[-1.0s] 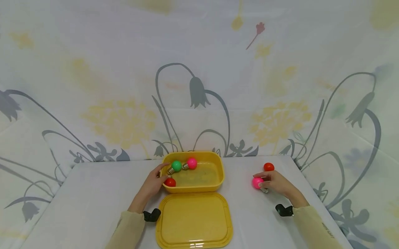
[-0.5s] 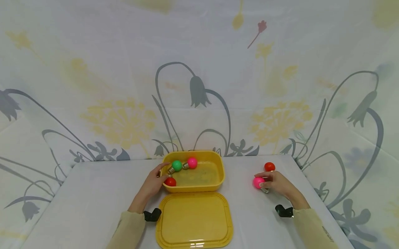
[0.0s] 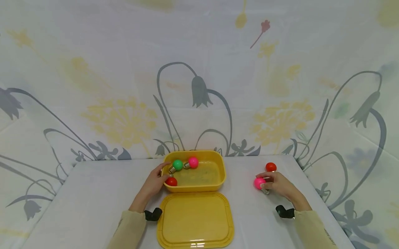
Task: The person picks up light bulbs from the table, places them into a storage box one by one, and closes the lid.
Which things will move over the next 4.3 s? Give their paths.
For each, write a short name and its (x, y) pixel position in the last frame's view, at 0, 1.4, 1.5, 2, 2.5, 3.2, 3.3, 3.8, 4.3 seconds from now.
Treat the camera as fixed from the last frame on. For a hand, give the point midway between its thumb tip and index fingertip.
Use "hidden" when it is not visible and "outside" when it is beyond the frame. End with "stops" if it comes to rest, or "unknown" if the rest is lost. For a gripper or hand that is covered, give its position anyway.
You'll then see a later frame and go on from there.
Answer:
pink light bulb: (261, 185) (260, 184) (260, 183) (260, 183) (258, 180) (253, 178) (252, 178) (248, 175) (243, 174)
right hand: (259, 182) (259, 180) (259, 180) (258, 178) (257, 175) (252, 174) (251, 174) (248, 172) (242, 170)

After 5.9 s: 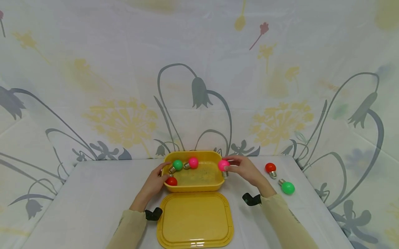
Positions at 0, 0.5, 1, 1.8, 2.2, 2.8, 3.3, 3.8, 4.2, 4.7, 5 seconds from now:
pink light bulb: (224, 167) (218, 165) (214, 164) (206, 163) (203, 162) (199, 163) (196, 165) (195, 171) (195, 175) (195, 175) (192, 177)
right hand: (224, 164) (219, 162) (214, 161) (207, 158) (204, 158) (200, 159) (198, 160) (196, 167) (196, 171) stops

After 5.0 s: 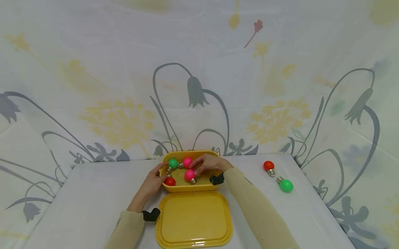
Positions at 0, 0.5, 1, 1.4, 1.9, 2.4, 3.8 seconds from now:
pink light bulb: (190, 177) (183, 182) stops
right hand: (194, 171) (194, 170) (194, 168) (194, 167) (192, 165) (194, 162) (213, 160)

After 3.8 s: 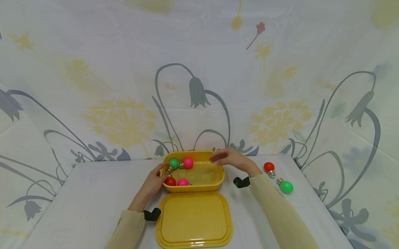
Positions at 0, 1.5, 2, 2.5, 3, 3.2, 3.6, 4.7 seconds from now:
right hand: (213, 161) (251, 164) (267, 161) (280, 161) (281, 164) (280, 165) (281, 171) (285, 183)

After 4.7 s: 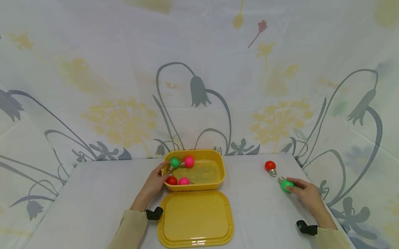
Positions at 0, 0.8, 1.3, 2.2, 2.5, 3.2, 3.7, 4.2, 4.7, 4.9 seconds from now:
green light bulb: (286, 185) (286, 185) (285, 186) (281, 186) (278, 186) (269, 182) (262, 178) (255, 176) (250, 173) (247, 172)
right hand: (287, 182) (286, 184) (285, 185) (282, 184) (279, 184) (269, 180) (262, 176) (256, 174) (251, 172) (248, 171)

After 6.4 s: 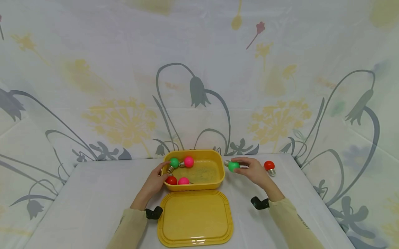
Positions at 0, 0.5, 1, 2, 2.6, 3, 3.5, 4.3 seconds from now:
green light bulb: (233, 166) (228, 164) (223, 164) (206, 159) (200, 160) (198, 161) (197, 163) (198, 166)
right hand: (233, 165) (229, 163) (224, 163) (208, 158) (202, 158) (200, 159) (199, 159) (201, 163)

